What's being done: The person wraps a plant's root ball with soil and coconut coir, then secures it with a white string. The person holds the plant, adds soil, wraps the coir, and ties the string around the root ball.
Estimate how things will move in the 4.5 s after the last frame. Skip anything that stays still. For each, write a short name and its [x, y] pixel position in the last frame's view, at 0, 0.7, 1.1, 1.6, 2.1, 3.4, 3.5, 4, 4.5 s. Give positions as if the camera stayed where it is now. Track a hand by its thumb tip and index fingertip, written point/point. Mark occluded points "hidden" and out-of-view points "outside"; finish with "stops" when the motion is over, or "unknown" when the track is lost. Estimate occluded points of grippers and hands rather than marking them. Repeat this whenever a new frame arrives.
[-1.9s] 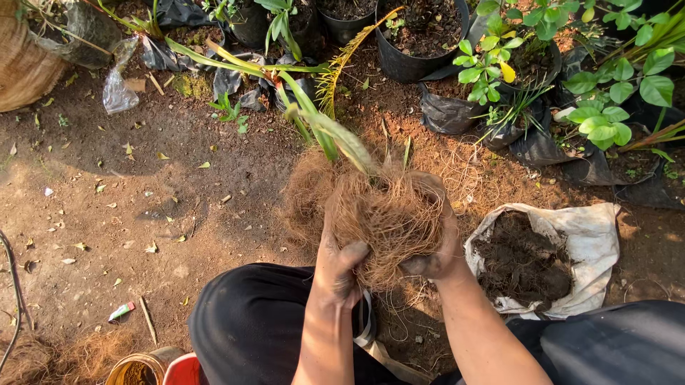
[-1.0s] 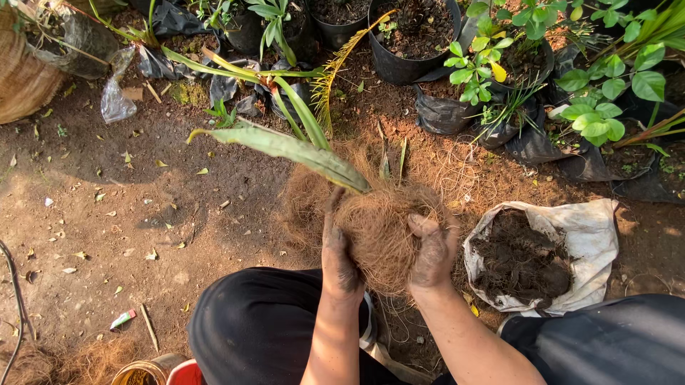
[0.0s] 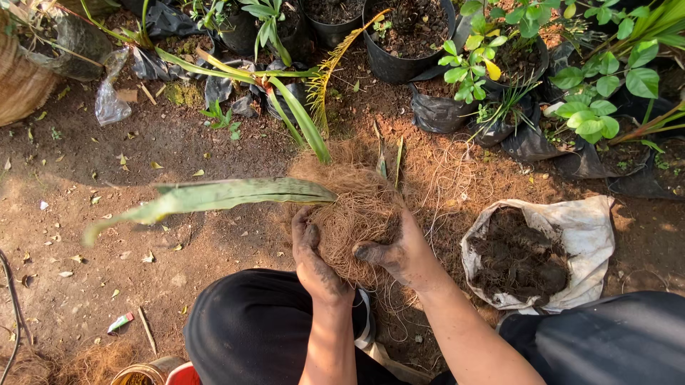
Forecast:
snake plant with coir-wrapped root ball: [351, 219] [409, 231] [389, 216] [383, 226] [370, 213] [329, 203] [329, 204] [301, 201] [300, 198]
left hand: [307, 238]/[315, 204] [283, 221]/[306, 207] [358, 229]/[359, 205] [376, 235]/[338, 187] [358, 222]/[346, 199] [294, 224]/[313, 209] [291, 229]/[309, 210] [263, 232]/[286, 195] [261, 230]/[279, 202]
right hand: [368, 254]/[366, 183] [429, 204]/[386, 190] [423, 196]/[385, 190] [408, 200]/[386, 200] [386, 249]/[386, 184] [436, 170]/[427, 168] [421, 177]/[417, 176] [348, 209]/[368, 177] [354, 208]/[354, 214]

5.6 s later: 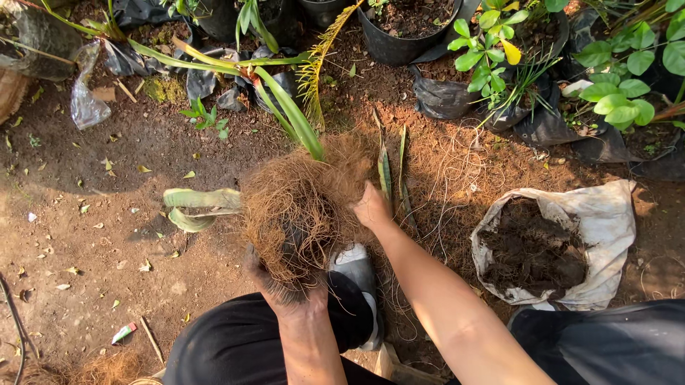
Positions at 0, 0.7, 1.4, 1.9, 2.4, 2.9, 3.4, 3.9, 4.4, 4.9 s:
snake plant with coir-wrapped root ball: [289, 217] [310, 221] [285, 224] [274, 228] [286, 220] [247, 255] [299, 246] [273, 230] [298, 218] [403, 221]
loose handful of brown coconut coir: [347, 173] [367, 170] [382, 169] [487, 132] [647, 147] [432, 145] [384, 179] [588, 124] [594, 153] [459, 208]
left hand: [250, 253]/[270, 213] [264, 246]/[291, 205] [247, 244]/[269, 208] [247, 250]/[260, 219] [254, 247]/[263, 227] [238, 278]/[250, 222] [285, 264]/[299, 213] [246, 251]/[261, 215] [268, 251]/[280, 208] [378, 232]/[371, 198]
right hand: [348, 191]/[366, 182] [386, 175]/[399, 175] [417, 159]/[412, 156] [532, 132]/[518, 102] [666, 128]/[649, 117] [465, 135]/[452, 130] [408, 163]/[392, 149] [515, 109]/[507, 86] [626, 129]/[638, 88] [449, 226]/[485, 186]

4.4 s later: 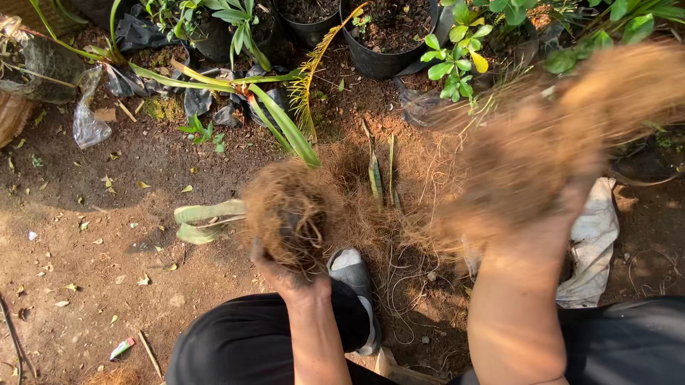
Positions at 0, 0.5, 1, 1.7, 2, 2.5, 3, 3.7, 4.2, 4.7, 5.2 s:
snake plant with coir-wrapped root ball: [287, 214] [383, 215] [467, 229] [522, 237] [525, 241] [509, 241] [502, 254] [526, 250] [519, 276] [525, 257] [546, 251]
loose handful of brown coconut coir: [541, 144] [435, 202] [517, 232] [576, 252] [567, 254] [542, 255] [548, 262] [610, 267] hidden hidden hidden
left hand: [259, 243]/[271, 206] [359, 223]/[355, 196] [461, 260]/[430, 201] [504, 276]/[467, 211] [505, 254]/[466, 214] [503, 255]/[482, 220] [443, 210]/[490, 207] [469, 242]/[451, 224] [506, 263]/[470, 227] [496, 228]/[483, 203] [502, 245]/[501, 242]
right hand: [563, 122]/[571, 87] [427, 219]/[457, 181] [536, 234]/[558, 193] [592, 306]/[573, 210] [582, 291]/[551, 225] [559, 281]/[524, 228] [572, 287]/[537, 228] [602, 301]/[641, 246] [556, 311]/[547, 259] [578, 304]/[592, 249] [565, 281]/[631, 273]

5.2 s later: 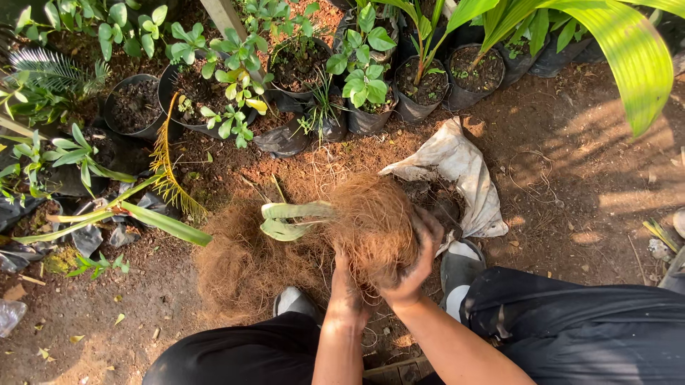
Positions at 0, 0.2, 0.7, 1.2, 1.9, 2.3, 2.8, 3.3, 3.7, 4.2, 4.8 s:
snake plant with coir-wrapped root ball: [366, 227] [354, 226] [346, 230] [370, 230] [366, 240] [360, 242] [363, 240] [364, 236] [368, 230] [363, 225] [360, 244]
left hand: [338, 241]/[358, 230] [349, 244]/[348, 225] [344, 246]/[329, 226] [394, 266]/[351, 219] [385, 275]/[361, 222] [348, 253]/[329, 220] [336, 247]/[320, 219] [350, 249]/[330, 230] [295, 250]/[287, 231] [361, 243]/[326, 216] [339, 249]/[319, 232]
right hand: [369, 250]/[408, 216] [359, 279]/[392, 225] [358, 256]/[375, 203] [402, 265]/[398, 209] [388, 254]/[383, 228] [390, 250]/[373, 194] [398, 252]/[369, 210] [380, 257]/[381, 207] [387, 247]/[390, 198] [381, 256]/[383, 205] [380, 252]/[374, 214]

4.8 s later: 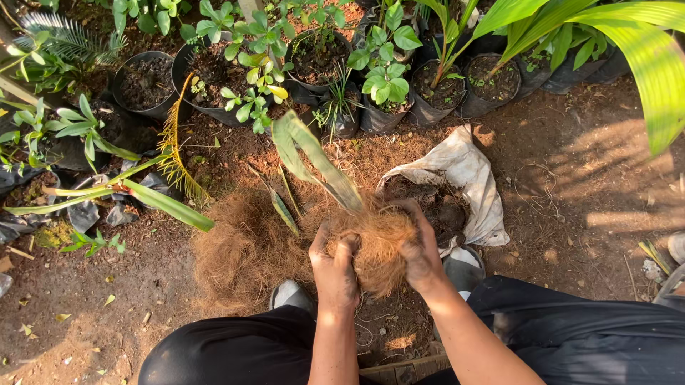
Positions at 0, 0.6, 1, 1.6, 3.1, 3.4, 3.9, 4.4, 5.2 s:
snake plant with coir-wrapped root ball: [372, 237] [375, 252] [379, 255] [396, 244] [384, 261] [381, 255] [361, 237] [371, 236] [304, 235]
left hand: [350, 240]/[329, 222] [366, 248]/[340, 222] [355, 247]/[339, 220] [369, 237]/[370, 216] [355, 252]/[358, 225] [341, 242]/[339, 219] [338, 238]/[321, 216] [358, 256]/[345, 219] [275, 252]/[292, 228]
right hand: [398, 246]/[390, 208] [399, 254]/[392, 222] [399, 239]/[393, 211] [430, 219]/[421, 200] [390, 282]/[383, 210] [408, 250]/[409, 188] [359, 272]/[374, 206] [381, 261]/[390, 206] [399, 206]/[398, 201]

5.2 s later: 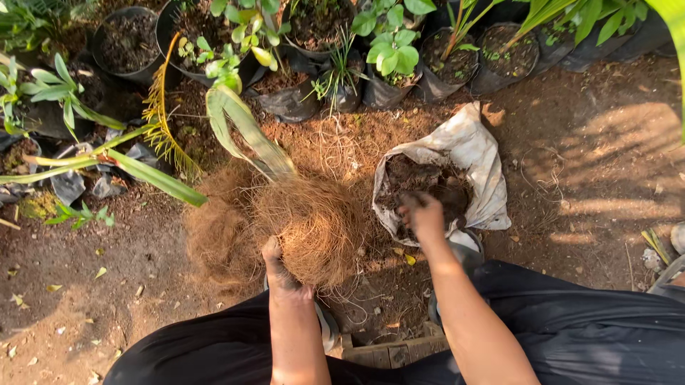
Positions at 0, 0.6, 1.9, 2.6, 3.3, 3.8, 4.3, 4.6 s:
snake plant with coir-wrapped root ball: [306, 227] [286, 239] [286, 273] [282, 256] [256, 253] [280, 254] [324, 254] [329, 247]
thin white string: [342, 163] [345, 205] [369, 259] [399, 229] [371, 248] [369, 238] [387, 252] [391, 223]
left hand: [276, 244]/[294, 219] [255, 262]/[276, 232] [288, 259]/[303, 226] [292, 248]/[308, 211] [265, 242]/[278, 209] [284, 252]/[298, 213] [304, 268]/[321, 224] [303, 268]/[329, 217]
right hand: [404, 197]/[403, 192] [361, 235]/[369, 229] [394, 242]/[392, 238] [417, 211]/[413, 204] [425, 228]/[433, 223] [383, 221]/[374, 229] [364, 197]/[359, 186] [394, 154]/[386, 152]

